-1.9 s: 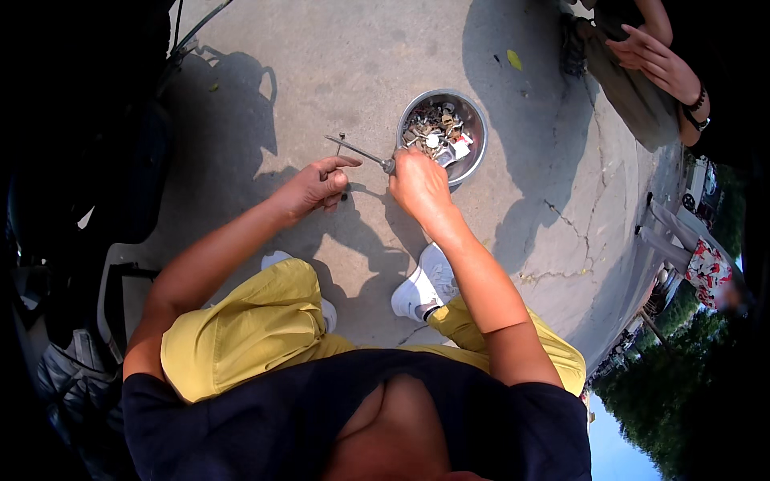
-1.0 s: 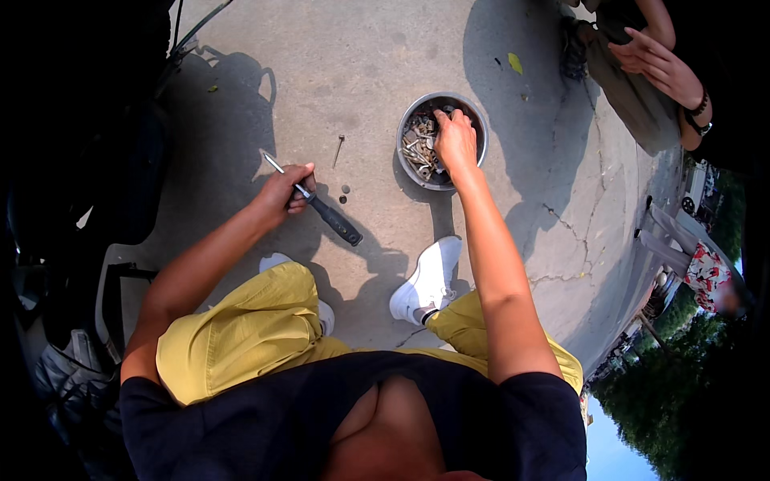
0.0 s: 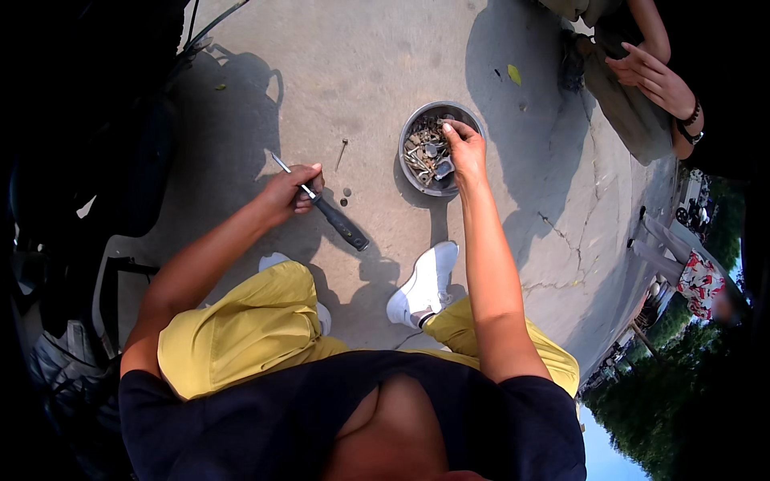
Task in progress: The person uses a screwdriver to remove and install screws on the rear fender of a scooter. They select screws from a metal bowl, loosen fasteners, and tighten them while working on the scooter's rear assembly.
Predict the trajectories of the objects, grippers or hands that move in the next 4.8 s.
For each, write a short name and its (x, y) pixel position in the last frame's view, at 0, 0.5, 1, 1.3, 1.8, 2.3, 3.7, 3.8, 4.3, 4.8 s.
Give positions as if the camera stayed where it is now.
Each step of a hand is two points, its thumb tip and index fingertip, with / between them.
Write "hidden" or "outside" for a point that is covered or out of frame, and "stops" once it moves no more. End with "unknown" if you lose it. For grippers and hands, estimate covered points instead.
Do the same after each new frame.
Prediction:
black-handled screwdriver: (320, 202) (318, 210) (312, 206) (312, 204) (308, 207) (305, 213) (323, 178) (327, 179) (324, 164) (235, 140)
small metal screw: hidden hidden hidden hidden hidden hidden (306, 184) (306, 187) (282, 187) (221, 188)
left hand: (316, 164)/(315, 188) (317, 170)/(313, 194) (308, 167)/(307, 192) (307, 165)/(306, 190) (304, 168)/(303, 192) (302, 173)/(300, 197) (292, 155)/(317, 165) (294, 155)/(322, 166) (273, 174)/(284, 181) (205, 181)/(217, 174)
right hand: (445, 124)/(440, 123) (432, 152)/(420, 136) (438, 151)/(434, 143) (434, 142)/(431, 134) (441, 134)/(449, 136) (430, 140)/(439, 137) (336, 201)/(328, 183) (349, 184)/(338, 159) (318, 188)/(327, 189) (228, 166)/(237, 168)

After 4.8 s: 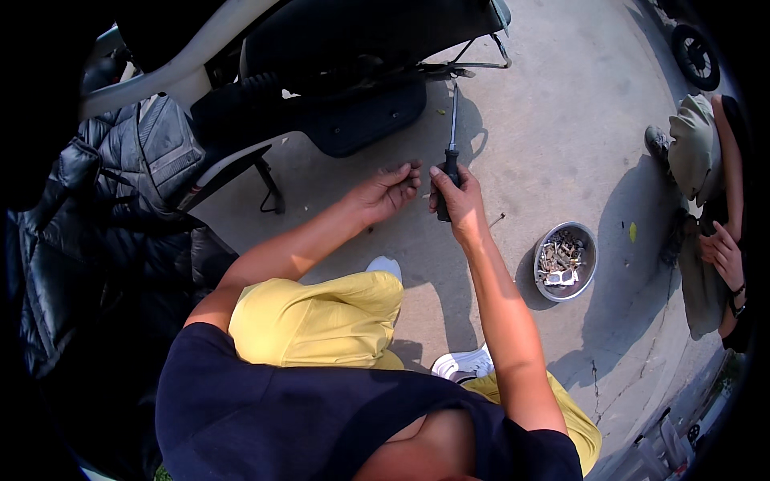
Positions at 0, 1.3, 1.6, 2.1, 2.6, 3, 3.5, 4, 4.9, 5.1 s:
black-handled screwdriver: (451, 154) (444, 220) (435, 203) (474, 181) (448, 144) (443, 144) (445, 144) (440, 143) (421, 133) (420, 133)
black plastic scooter side panel: (359, 118) (359, 118) (359, 118) (359, 117) (369, 126) (371, 128) (376, 128) (377, 123) (371, 120) (369, 123)
small metal screw: (409, 178) (414, 156) (405, 136) (453, 107) hidden hidden hidden hidden hidden hidden
left hand: (402, 164)/(413, 166) (405, 146)/(416, 151) (400, 128)/(412, 131) (383, 115)/(396, 141) (386, 129)/(386, 171) (386, 132)/(388, 173) (390, 135)/(396, 167) (422, 164)/(417, 175) (395, 66)/(383, 69) (393, 72)/(384, 73)
right hand: (436, 167)/(436, 173) (449, 224)/(433, 239) (458, 222)/(438, 217) (482, 204)/(471, 189) (451, 158)/(450, 149) (442, 150)/(442, 143) (445, 157)/(453, 145) (456, 149)/(443, 159) (436, 150)/(426, 155) (434, 150)/(425, 156)

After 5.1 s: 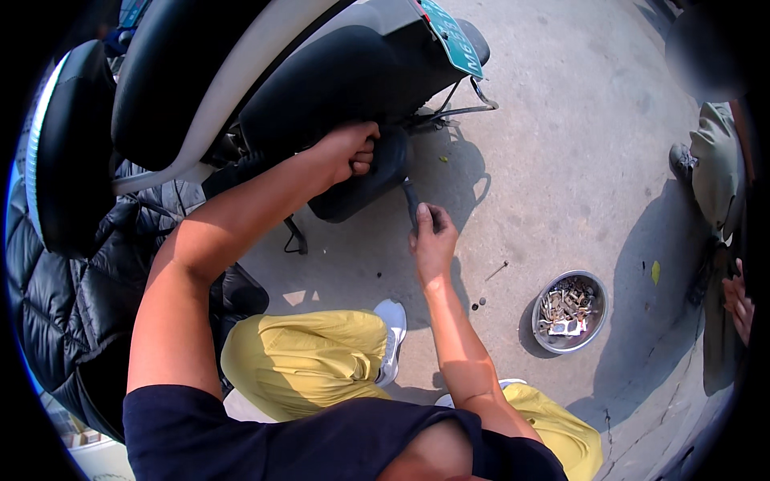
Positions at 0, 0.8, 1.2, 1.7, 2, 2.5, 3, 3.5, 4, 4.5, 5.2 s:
black-handled screwdriver: (409, 189) (415, 190) (417, 184) (427, 190) (407, 162) (405, 159) (416, 169) (407, 165) (401, 154) (402, 158) (406, 160)
black plastic scooter side panel: (361, 183) (374, 177) (384, 167) (375, 186) (362, 195) stops
left hand: (378, 132)/(367, 135) (385, 118)/(379, 129) (380, 118)/(376, 127) (377, 153)/(379, 157) (368, 170)/(355, 168) (365, 115)/(356, 127) (371, 112)/(363, 118) (369, 117)/(364, 128) (371, 117)/(367, 126) (370, 120)/(366, 132) (386, 110)/(389, 105)
right hand: (422, 205)/(416, 210) (431, 202)/(423, 203) (431, 200)/(429, 199) (439, 198)/(435, 196) (435, 198)/(432, 203) (433, 199)/(430, 172) (417, 210)/(427, 180) (459, 212)/(437, 183) (441, 186)/(428, 166) (443, 173)/(417, 161) (423, 188)/(422, 174)

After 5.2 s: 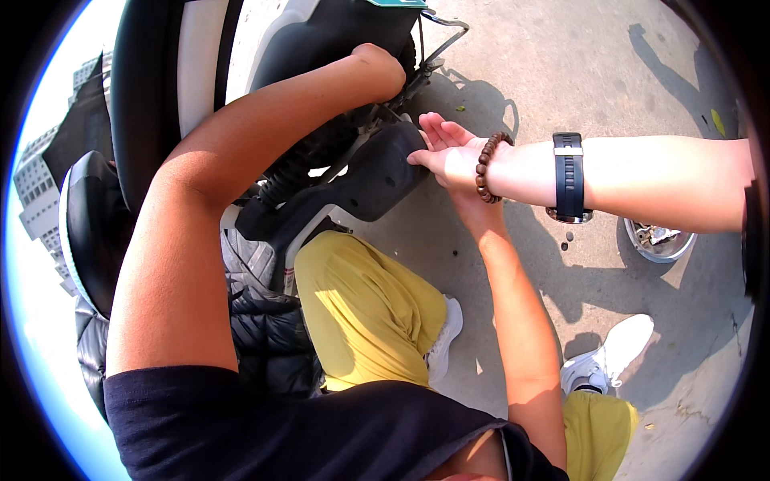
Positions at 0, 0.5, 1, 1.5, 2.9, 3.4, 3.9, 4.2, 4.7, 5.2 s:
black-handled screwdriver: (402, 120) (417, 132) (421, 135) (415, 132) (429, 130) (517, 204) (626, 290) (652, 279) hidden hidden
left hand: (370, 93)/(373, 87) (364, 85)/(368, 83) (357, 79)/(372, 75) (365, 80)/(373, 75) (337, 194)/(340, 220) (481, 220)/(494, 244) (573, 221)/(577, 233) (464, 189)/(472, 200) (629, 229)/(626, 236) (585, 222)/(600, 232)
right hand: (432, 138)/(427, 126) (459, 128)/(430, 136) (437, 149)/(428, 148) (448, 142)/(428, 133) (490, 118)/(463, 119) (539, 212)/(534, 212) (648, 312)/(639, 298) (661, 289)/(653, 269) (633, 167)/(635, 151) (639, 180)/(641, 164)

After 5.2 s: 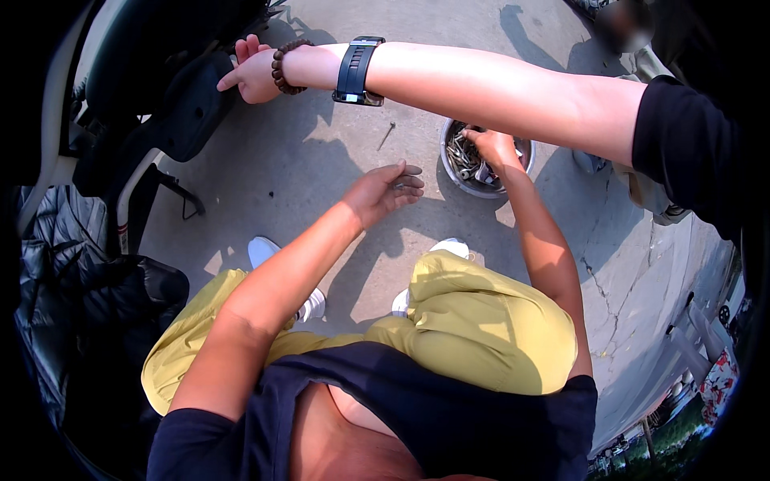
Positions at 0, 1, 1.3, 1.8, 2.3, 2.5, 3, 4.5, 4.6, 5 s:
black-handled screwdriver: hidden (387, 200) (377, 195) (370, 185) (319, 109) (298, 101) (276, 102) (286, 106) (291, 106) (273, 117)
small metal screw: hidden (345, 152) (336, 154) (329, 140) hidden hidden hidden hidden hidden hidden
left hand: (401, 160)/(418, 171) (332, 142)/(336, 147) (327, 143)/(330, 147) (323, 129)/(331, 135) (276, 60)/(310, 48) (262, 63)/(298, 45) (215, 86)/(227, 58) (228, 67)/(242, 50) stops
right hand: (468, 129)/(473, 117) (385, 217)/(394, 216) (379, 212)/(388, 211) (370, 194)/(368, 203) (329, 139)/(338, 122) (302, 127)/(313, 108) (272, 117)/(282, 102) (293, 91)/(279, 100) (295, 90)/(284, 99) (273, 101)/(273, 112)

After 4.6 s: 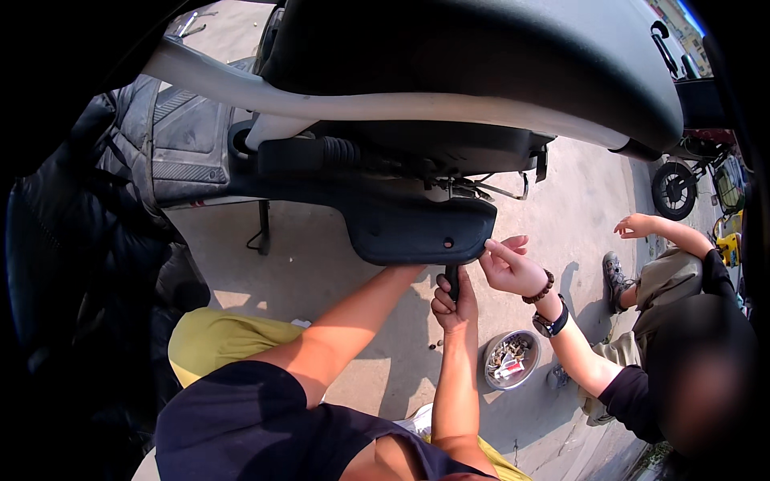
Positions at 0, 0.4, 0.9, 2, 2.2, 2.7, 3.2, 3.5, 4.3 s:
left hand: (432, 197)/(442, 188) (434, 199)/(441, 191) (439, 198)/(444, 192) (442, 204)/(447, 200) (443, 203)/(447, 200) (444, 205)/(448, 203) (443, 213)/(447, 212) (444, 215)/(448, 216) (443, 223)/(443, 224)
right hand: (463, 266)/(450, 264) (449, 264)/(439, 268) (450, 263)/(442, 266) (464, 274)/(450, 264) (467, 277)/(449, 267) (463, 283)/(457, 266) (469, 276)/(448, 265) (472, 275)/(454, 271) (461, 272)/(451, 260)

